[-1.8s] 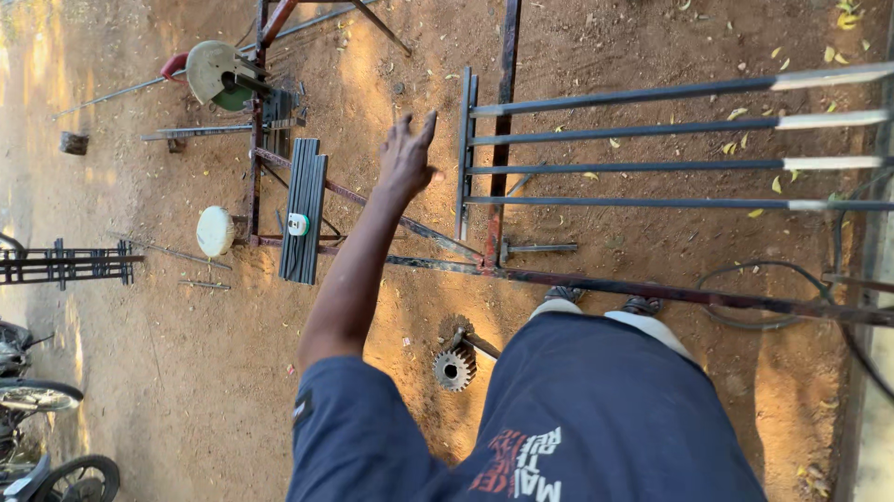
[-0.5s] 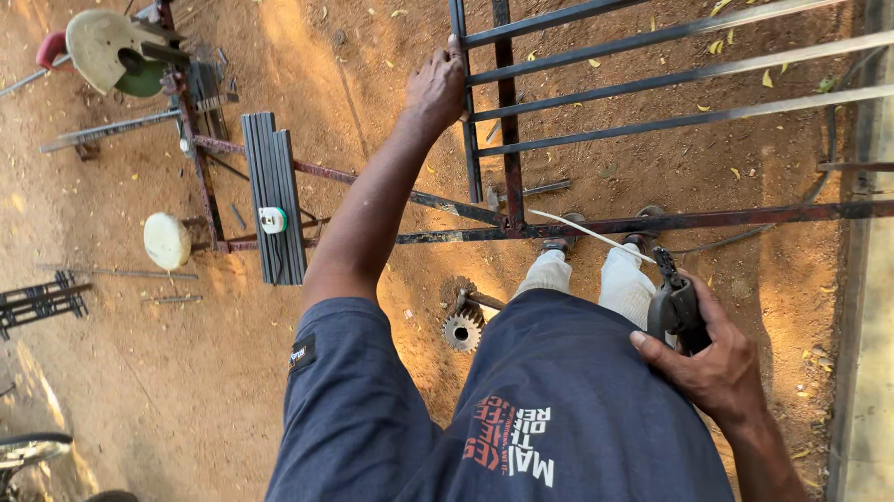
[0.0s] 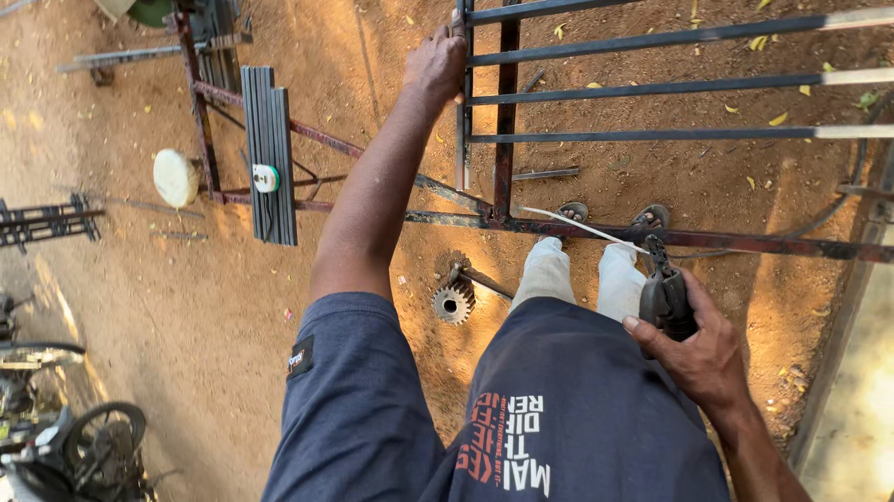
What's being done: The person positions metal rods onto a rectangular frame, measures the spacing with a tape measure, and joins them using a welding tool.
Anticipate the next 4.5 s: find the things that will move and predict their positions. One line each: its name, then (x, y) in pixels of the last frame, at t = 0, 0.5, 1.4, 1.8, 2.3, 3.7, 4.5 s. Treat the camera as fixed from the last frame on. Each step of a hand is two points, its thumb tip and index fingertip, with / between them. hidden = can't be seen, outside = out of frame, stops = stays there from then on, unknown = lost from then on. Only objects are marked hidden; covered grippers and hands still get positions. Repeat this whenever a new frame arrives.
black welding electrode holder with rod: (666, 297) (652, 291) (635, 291) (634, 292) (635, 298) (539, 263) (543, 263)
left hand: (454, 76)/(452, 38) (450, 99)/(442, 63) (444, 100)/(434, 66) (446, 82)/(439, 61) (444, 88)/(439, 62) (458, 75)/(458, 57) (459, 71)/(459, 59)
right hand: (628, 327)/(668, 275) (624, 317)/(652, 264) (609, 320)/(634, 269) (605, 322)/(633, 268) (605, 329)/(636, 263) (504, 292)/(559, 234) (508, 291)/(563, 233)

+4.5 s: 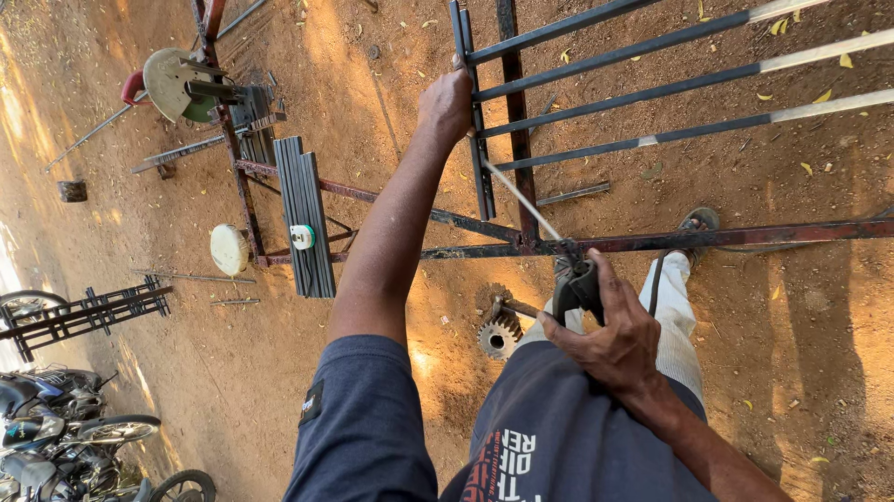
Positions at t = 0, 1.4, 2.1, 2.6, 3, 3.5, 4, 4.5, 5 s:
black welding electrode holder with rod: (578, 286) (587, 282) (579, 284) (584, 280) (604, 280) (613, 277) (612, 280) (709, 265) outside
left hand: (466, 109)/(464, 98) (465, 108)/(461, 97) (465, 109)/(465, 98) (471, 100)/(471, 93) (473, 94)/(473, 87) (473, 95)/(470, 93) (470, 97)/(469, 94) (465, 104)/(464, 98) (460, 131)/(455, 121)
right hand: (545, 320)/(595, 251) (549, 316)/(600, 245) (551, 328)/(597, 248) (559, 326)/(602, 240) (575, 328)/(622, 235) (582, 324)/(625, 233) (581, 330)/(619, 234) (655, 305)/(751, 219) outside

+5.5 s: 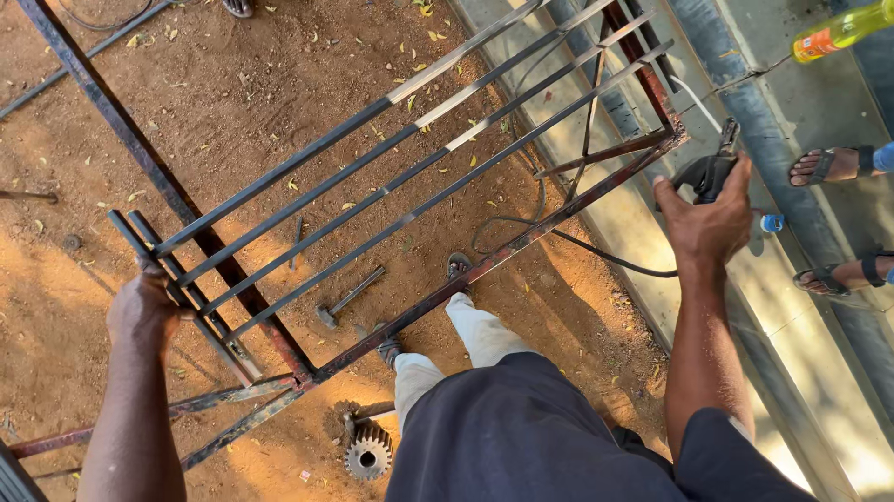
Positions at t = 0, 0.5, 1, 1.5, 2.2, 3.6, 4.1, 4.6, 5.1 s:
black welding electrode holder with rod: (708, 173) (715, 168) (716, 156) (724, 160) (725, 154) hidden hidden hidden (392, 365)
left hand: (194, 315)/(168, 291) (196, 311)/(171, 292) (184, 301)/(171, 294) (186, 301)/(173, 290) (182, 290)/(176, 289) (175, 281)/(168, 266) (167, 278)/(165, 265) (161, 264)/(164, 264) (165, 253)/(169, 253)
right hand: (664, 185)/(745, 153) (673, 183)/(750, 149) (671, 178)/(736, 147) (683, 176)/(716, 169) (686, 174)/(737, 150) unknown

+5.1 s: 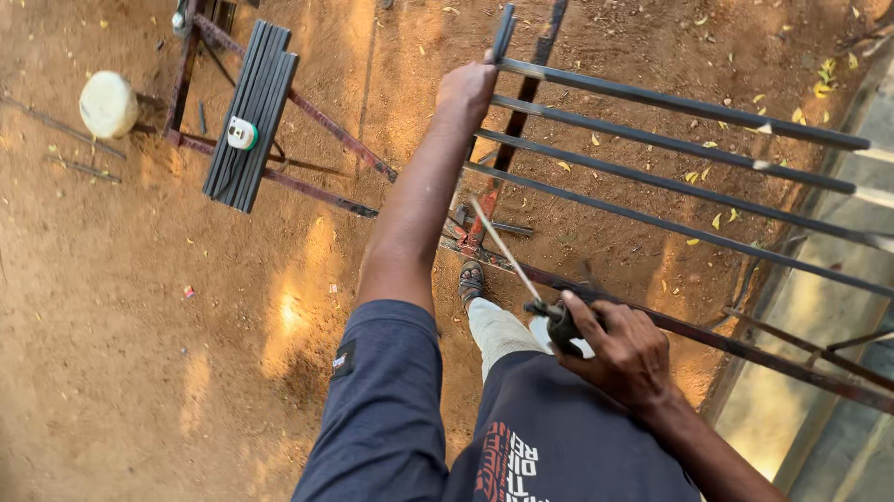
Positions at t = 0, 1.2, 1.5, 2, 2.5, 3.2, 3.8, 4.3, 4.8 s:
black welding electrode holder with rod: (564, 322) (575, 299) (582, 291) (570, 301) (577, 301) (570, 305) (582, 303) outside outside
left hand: (486, 78)/(485, 80) (490, 84)/(486, 75) (487, 82)/(487, 72) (488, 84)/(485, 72) (490, 86)/(492, 86) (485, 83)/(488, 82) (487, 82)/(492, 73) (476, 98)/(467, 93) (443, 125)/(445, 106)
right hand: (557, 343)/(568, 291) (561, 321)/(567, 275) (561, 320)/(585, 262) (559, 327)/(571, 272) (567, 326)/(580, 271) (559, 324)/(567, 272) (567, 327)/(587, 269) (844, 373)/outside outside

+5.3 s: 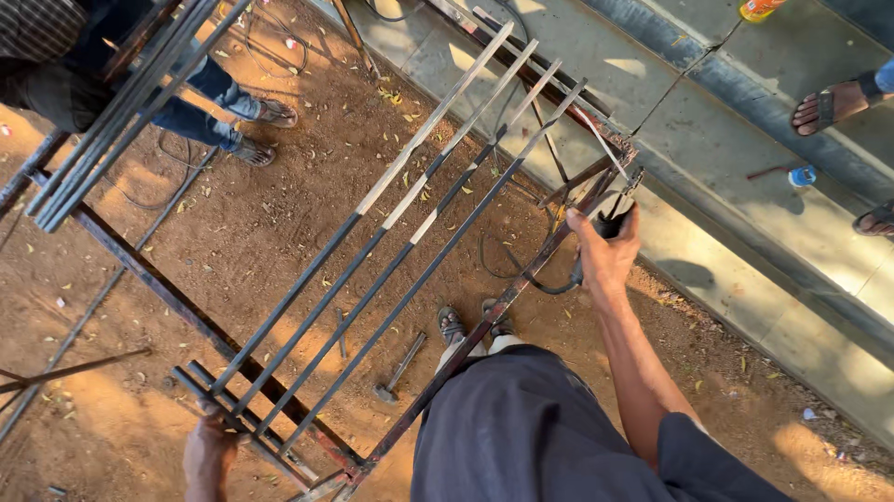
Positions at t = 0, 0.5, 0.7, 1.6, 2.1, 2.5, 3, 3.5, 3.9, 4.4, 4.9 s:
black welding electrode holder with rod: (609, 223) (610, 216) (596, 211) (603, 205) (618, 204) (623, 192) (625, 188) (625, 194) (646, 212) stops
right hand: (583, 208)/(617, 192) (572, 205)/(612, 189) (562, 204)/(604, 186) (558, 205)/(625, 175) (565, 211)/(641, 182) (571, 197)/(651, 167) (571, 205)/(652, 167) (577, 212)/(655, 174) (619, 197)/(641, 191) (609, 210)/(639, 200) (602, 213)/(672, 178)

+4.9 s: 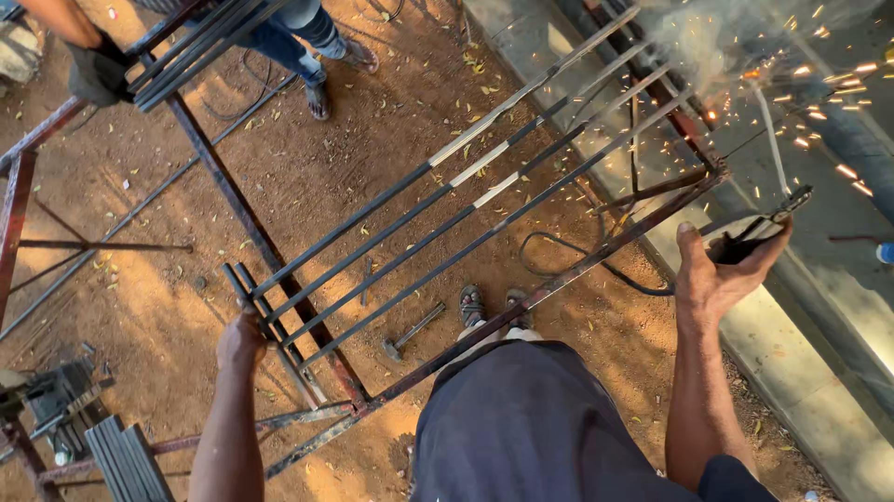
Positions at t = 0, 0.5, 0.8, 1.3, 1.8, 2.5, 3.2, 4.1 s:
black welding electrode holder with rod: (740, 244) (570, 304) (475, 373) (408, 431) (388, 434) (386, 433) (386, 432) hidden
left hand: (272, 341)/(262, 328) (270, 311)/(267, 309) (278, 305)/(275, 303) (273, 300)/(273, 299) (270, 298)/(270, 299) (269, 288)/(275, 291) (265, 287)/(271, 289) (263, 299)/(268, 305)
right hand: (685, 229)/(774, 212) (532, 333)/(578, 278) (449, 416)/(474, 341) (397, 481)/(408, 394) (382, 481)/(389, 398) stops

